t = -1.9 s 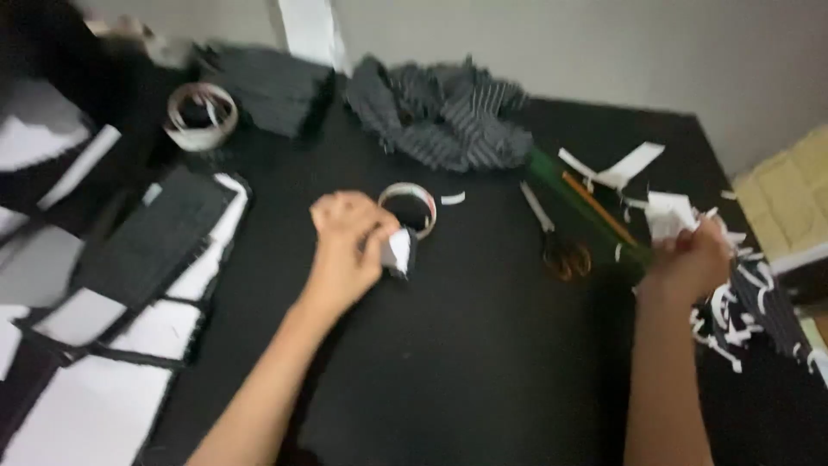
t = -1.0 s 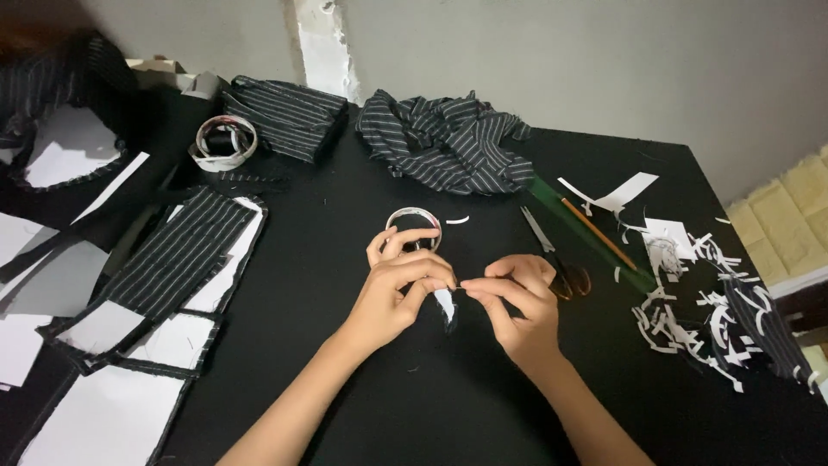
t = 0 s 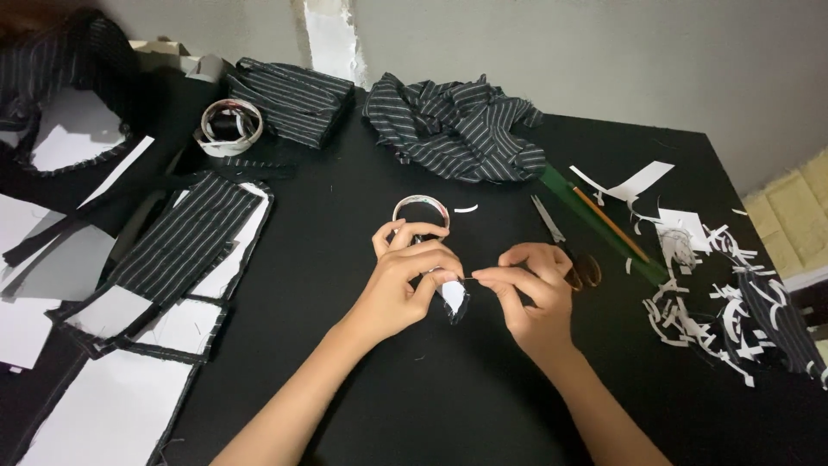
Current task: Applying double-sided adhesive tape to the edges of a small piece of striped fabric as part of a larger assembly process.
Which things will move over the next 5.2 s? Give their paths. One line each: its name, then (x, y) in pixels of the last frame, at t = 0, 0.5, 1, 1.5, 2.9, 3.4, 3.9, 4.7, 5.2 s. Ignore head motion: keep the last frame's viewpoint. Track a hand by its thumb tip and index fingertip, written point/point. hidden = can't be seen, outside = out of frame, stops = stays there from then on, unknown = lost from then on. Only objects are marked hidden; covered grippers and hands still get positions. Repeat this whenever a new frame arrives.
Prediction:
small striped fabric piece with white backing: (450, 295) (451, 299) (451, 311) (450, 313) (420, 260) (451, 292) (455, 286) (447, 277) (455, 278)
sewing needle with thread: (467, 278) (467, 279) hidden hidden hidden hidden hidden (464, 260) (463, 256)
left hand: (459, 271)/(463, 282) (462, 276)/(467, 282) (468, 279)/(468, 281) (466, 285)/(467, 283) (416, 238)/(415, 231) (462, 270)/(459, 259) (460, 269)/(462, 262) (458, 268)/(458, 263) (466, 277)/(467, 274)
right hand: (483, 271)/(478, 273) (480, 272)/(476, 277) (478, 277)/(473, 278) (481, 280)/(477, 245) (541, 241)/(542, 221) (476, 276)/(472, 271) (475, 274)/(468, 267) (471, 268)/(463, 270) (476, 268)/(468, 286)

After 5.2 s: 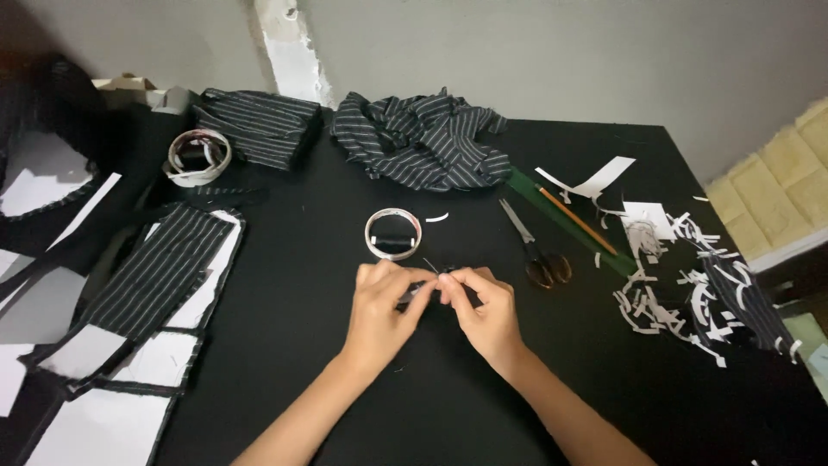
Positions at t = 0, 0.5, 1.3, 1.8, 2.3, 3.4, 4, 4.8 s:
small striped fabric piece with white backing: (424, 287) (433, 295) (400, 285) (417, 300) (419, 302) (418, 320) (424, 322) (417, 296)
sewing needle with thread: (431, 265) hidden hidden (435, 277) (433, 286) (434, 290) hidden hidden
left hand: (434, 286)/(435, 283) (433, 278)/(431, 280) (397, 260)/(405, 269) (423, 278)/(427, 284) (426, 281)/(428, 289) (434, 294)/(435, 289) (434, 296)/(435, 293) (410, 274)/(413, 270)
right hand: (444, 275)/(438, 294) (441, 279)/(429, 280) (675, 241)/(677, 232) (445, 277)/(440, 276) (441, 281)/(439, 284) (441, 289)/(440, 295) (450, 290)/(450, 267) (489, 251)/(482, 267)

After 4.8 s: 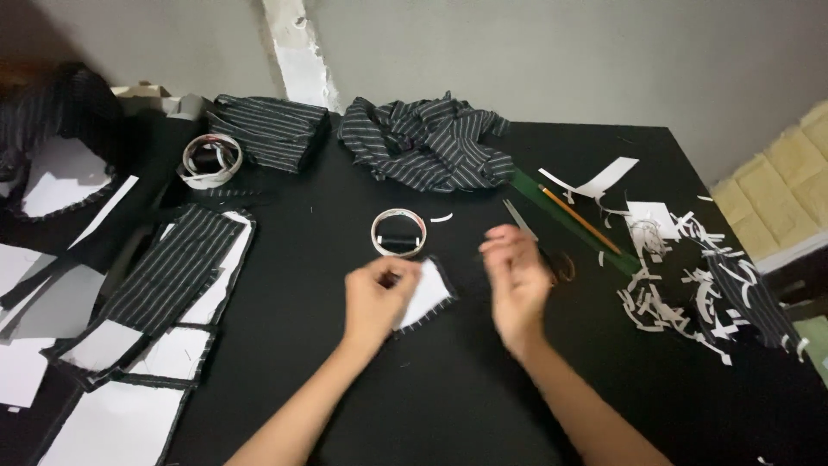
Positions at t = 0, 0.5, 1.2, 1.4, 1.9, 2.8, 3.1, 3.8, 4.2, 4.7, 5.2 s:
small striped fabric piece with white backing: (422, 295) (407, 271) (426, 289) (426, 287) (426, 281) (426, 279) (433, 297) (413, 283) (425, 295) (428, 301) (423, 318)
sewing needle with thread: hidden hidden hidden hidden hidden (426, 256) (441, 268) hidden hidden (439, 275) hidden
left hand: (415, 273)/(418, 270) (393, 252)/(398, 252) (433, 274)/(429, 267) (429, 272)/(427, 265) (432, 276)/(435, 275) (422, 268)/(425, 269) (434, 280)/(432, 289) (415, 265)/(418, 264) (426, 273)/(431, 275) (429, 280)/(433, 279) (437, 289)/(439, 287)
right hand: (491, 250)/(484, 266) (635, 223)/(644, 216) (442, 279)/(438, 272) (445, 278)/(439, 269) (447, 280)/(441, 276) (466, 261)/(452, 275) (443, 280)/(439, 280) (692, 249)/(695, 246) (498, 241)/(491, 240) (452, 274)/(444, 276) (449, 277)/(445, 286)

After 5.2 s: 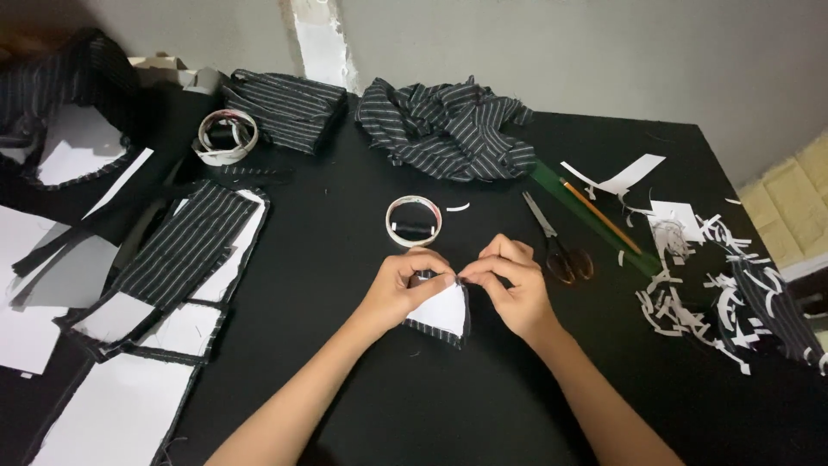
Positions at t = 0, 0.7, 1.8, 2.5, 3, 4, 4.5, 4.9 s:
small striped fabric piece with white backing: (439, 309) (450, 308) (440, 306) (440, 304) (372, 241) (437, 293) (434, 279) (442, 266)
left hand: (454, 281)/(456, 279) (457, 277)/(457, 280) (450, 279)/(450, 273) (447, 274)/(451, 274) (355, 220)/(362, 219) (453, 265)/(449, 254) (449, 273)/(455, 268) (443, 258)/(448, 250)
right hand: (467, 269)/(463, 278) (471, 274)/(462, 250) (453, 273)/(452, 271) (457, 271)/(454, 269) (676, 221)/(672, 228) (465, 271)/(457, 265) (461, 274)/(457, 271) (461, 271)/(459, 282)

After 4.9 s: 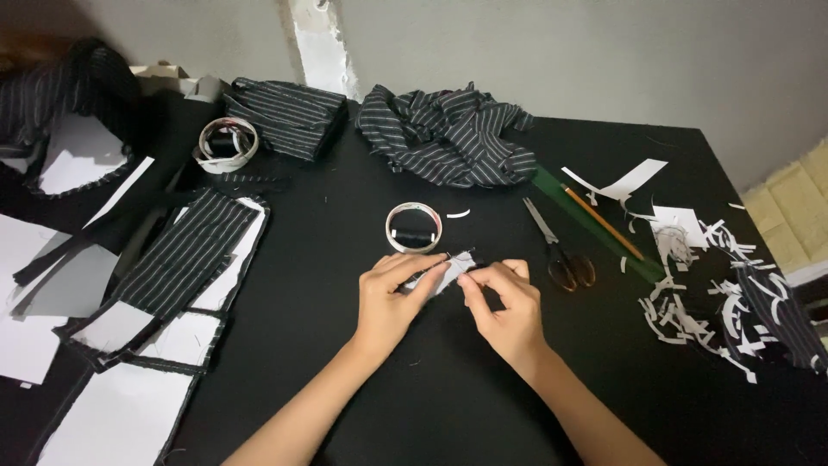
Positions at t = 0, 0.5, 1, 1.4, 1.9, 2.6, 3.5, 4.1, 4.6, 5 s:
small striped fabric piece with white backing: (442, 273) (449, 272) (456, 307) (426, 289) (443, 292) (449, 300) (445, 312) (452, 318) (441, 321) (420, 271)
sewing needle with thread: hidden (448, 251) hidden hidden hidden (460, 279) hidden hidden hidden hidden
left hand: (443, 265)/(449, 257) (442, 270)/(450, 262) (459, 292)/(455, 288) (429, 266)/(438, 265) (445, 273)/(450, 276) (449, 278)/(455, 280) (455, 286)/(455, 286) (459, 291)/(461, 291) (452, 287)/(449, 286) (412, 250)/(412, 250)
right hand: (461, 277)/(460, 289) (471, 269)/(469, 271) (492, 262)/(484, 267) (653, 237)/(675, 225) (552, 223)/(544, 226) (471, 269)/(466, 276) (463, 278)/(462, 288) (477, 289)/(464, 267) (451, 283)/(451, 275) (571, 225)/(564, 234)

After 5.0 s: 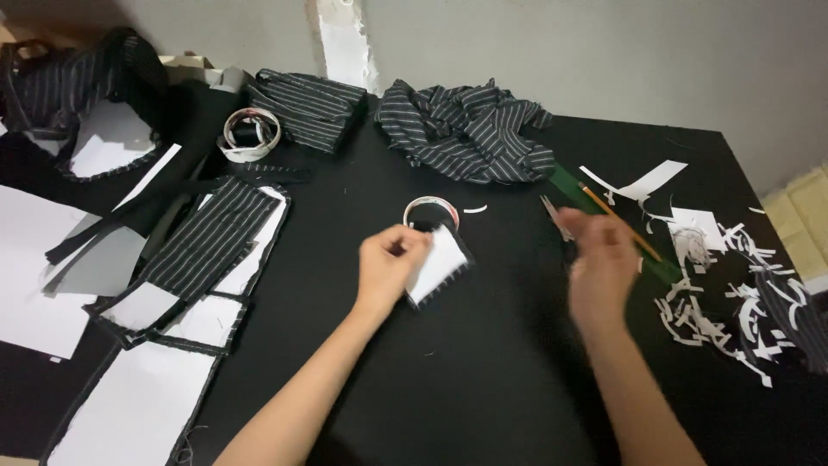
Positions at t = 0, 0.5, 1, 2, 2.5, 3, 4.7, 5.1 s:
small striped fabric piece with white backing: (435, 264) (445, 263) (459, 286) (455, 273) (460, 266) (461, 259) (437, 249) (464, 279)
sewing needle with thread: hidden hidden hidden hidden (469, 263) (464, 241) hidden hidden
left hand: (428, 243)/(428, 243) (440, 244)/(435, 234) (470, 264)/(467, 252) (470, 272)/(471, 270) (464, 263)/(463, 261) (459, 256)/(465, 250) (427, 236)/(432, 240) (461, 265)/(466, 266)
right hand: (589, 221)/(582, 230) (575, 224)/(577, 208) (479, 268)/(475, 259) (479, 271)/(472, 269) (482, 271)/(480, 284) (520, 243)/(502, 252) (712, 238)/(717, 242) (540, 232)/(538, 235)

